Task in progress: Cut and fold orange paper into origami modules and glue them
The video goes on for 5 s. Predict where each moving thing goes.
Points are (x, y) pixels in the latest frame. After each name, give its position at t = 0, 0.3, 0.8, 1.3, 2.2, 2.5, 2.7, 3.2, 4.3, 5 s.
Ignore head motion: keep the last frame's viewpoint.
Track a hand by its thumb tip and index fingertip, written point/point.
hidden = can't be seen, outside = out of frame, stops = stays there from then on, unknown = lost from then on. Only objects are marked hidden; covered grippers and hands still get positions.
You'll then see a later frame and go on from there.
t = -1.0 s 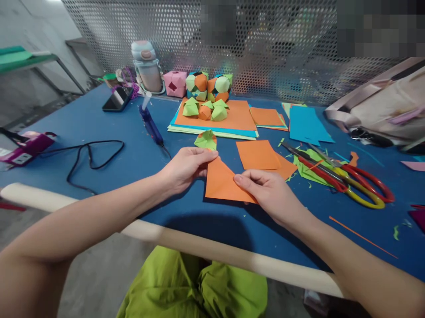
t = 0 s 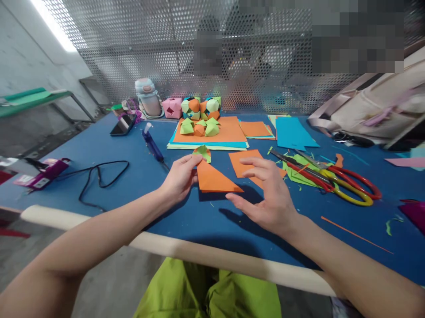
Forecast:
folded orange origami paper: (213, 180) (212, 182) (229, 163) (223, 180) (224, 182) (224, 184) (224, 186) (225, 187) stops
left hand: (207, 157)/(205, 161) (207, 158)/(207, 163) (218, 164)/(221, 164) (220, 183)/(226, 174) (221, 183)/(225, 175) (221, 182)/(224, 175) (222, 183)/(225, 176) (220, 182)/(226, 177) (222, 181)/(220, 190) (221, 182)/(223, 188)
right hand: (226, 197)/(233, 177) (228, 193)/(218, 190) (239, 168)/(241, 169) (230, 174)/(229, 177) (231, 173)/(232, 178) (231, 173)/(232, 179) (232, 174)/(230, 178) (232, 174)/(233, 172) (231, 175)/(227, 181) (231, 184)/(227, 184)

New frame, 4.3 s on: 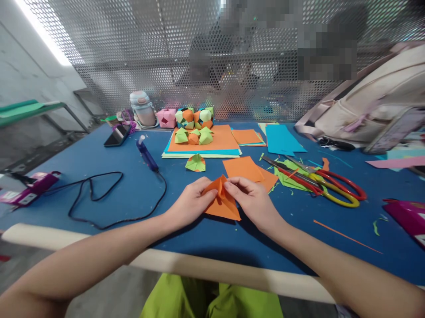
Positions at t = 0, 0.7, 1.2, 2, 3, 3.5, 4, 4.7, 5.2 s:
folded orange origami paper: (221, 200) (220, 199) (220, 201) (220, 207) (215, 207) stops
left hand: (216, 190)/(215, 199) (216, 191)/(217, 197) (218, 193)/(220, 199) (219, 190)/(221, 195) (217, 189)/(217, 188) (214, 197)/(214, 197) (211, 197)/(215, 197) (211, 198)/(215, 196) (211, 199)/(218, 199)
right hand: (225, 184)/(222, 190) (225, 193)/(221, 193) (225, 190)/(223, 194) (223, 189)/(222, 195) (219, 196)/(222, 201) (219, 195)/(220, 197) (224, 198)/(215, 199) (227, 197)/(215, 199) (230, 202)/(212, 205)

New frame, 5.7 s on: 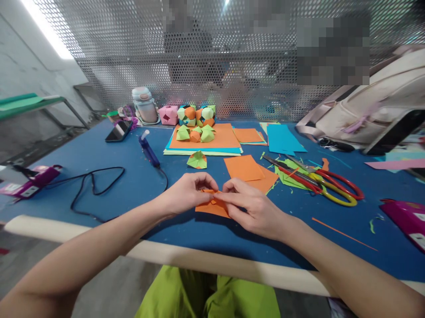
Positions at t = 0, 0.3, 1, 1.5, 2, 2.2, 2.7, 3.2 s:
left hand: (217, 198)/(217, 193) (217, 197)/(216, 191) (212, 202)/(219, 193) (211, 198)/(220, 188) (219, 192)/(223, 190) (216, 189)/(223, 193) (217, 197)/(220, 203) (217, 199)/(220, 200)
right hand: (229, 203)/(210, 200) (228, 204)/(209, 202) (227, 206)/(210, 206) (221, 195)/(223, 201) (228, 191)/(225, 196) (228, 192)/(225, 197) (227, 196)/(224, 202) (226, 197)/(227, 204)

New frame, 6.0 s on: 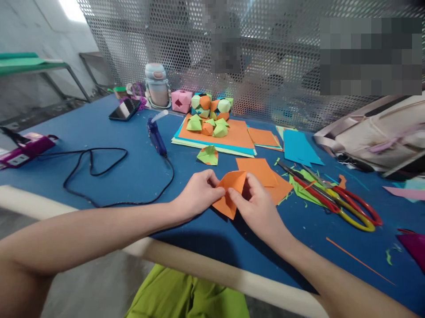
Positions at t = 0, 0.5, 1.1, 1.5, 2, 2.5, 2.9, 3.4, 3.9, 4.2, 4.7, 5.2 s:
left hand: (223, 191)/(217, 190) (223, 190)/(219, 189) (225, 187)/(217, 187) (232, 189)/(225, 188) (224, 180)/(221, 191) (220, 182)/(217, 191) (219, 181)/(217, 190) (220, 181)/(220, 190) (226, 185)/(233, 185) (227, 185)/(233, 186) (223, 184)/(231, 187) (223, 182)/(229, 184)
right hand: (229, 189)/(229, 183) (232, 184)/(230, 185) (228, 190)/(223, 184) (232, 188)/(225, 186) (233, 182)/(233, 184) (240, 186)/(231, 187) (242, 186)/(226, 187) (232, 185)/(229, 177) (235, 184)/(230, 180) (234, 184)/(229, 181) (231, 187)/(229, 190) (232, 189)/(227, 181)

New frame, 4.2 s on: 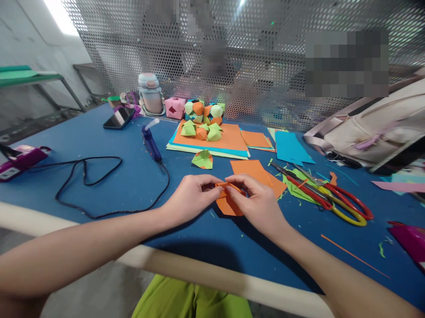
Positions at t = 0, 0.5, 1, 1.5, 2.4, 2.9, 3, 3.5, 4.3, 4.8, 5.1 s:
folded orange origami paper: (228, 199) (228, 200) (228, 195) (228, 199) (228, 202) (228, 205) (229, 206) (226, 186) (223, 190) (223, 193) (221, 192)
left hand: (222, 188)/(228, 189) (217, 187)/(226, 190) (218, 186)/(224, 187) (217, 193)/(219, 196) (216, 197)/(216, 198) (217, 199)/(218, 200) (218, 200)/(218, 202) (216, 188)/(215, 184) (224, 192)/(228, 187) (227, 197)/(231, 194) (229, 195)/(232, 194)
right hand: (229, 187)/(224, 184) (226, 190)/(224, 193) (227, 192)/(222, 185) (224, 193)/(223, 189) (227, 190)/(221, 197) (225, 191)/(223, 199) (226, 192)/(224, 200) (231, 187)/(228, 174) (233, 186)/(230, 191) (236, 185)/(226, 185) (234, 189)/(219, 184)

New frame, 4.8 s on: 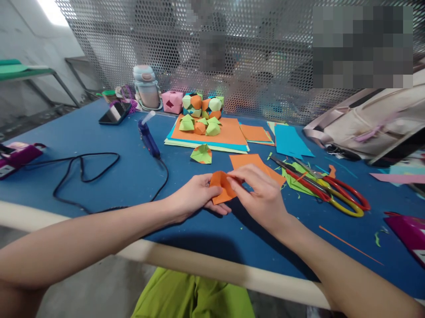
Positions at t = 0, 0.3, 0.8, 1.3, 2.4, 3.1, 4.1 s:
left hand: (226, 191)/(230, 187) (228, 189)/(231, 188) (224, 188)/(229, 188) (223, 189)/(224, 186) (218, 180)/(223, 188) (217, 173)/(224, 181) (217, 179)/(223, 186)
right hand: (234, 179)/(225, 179) (233, 183)/(218, 178) (229, 182)/(220, 181) (227, 183)/(221, 181) (230, 178)/(224, 182) (229, 179)/(223, 178) (226, 182)/(224, 175)

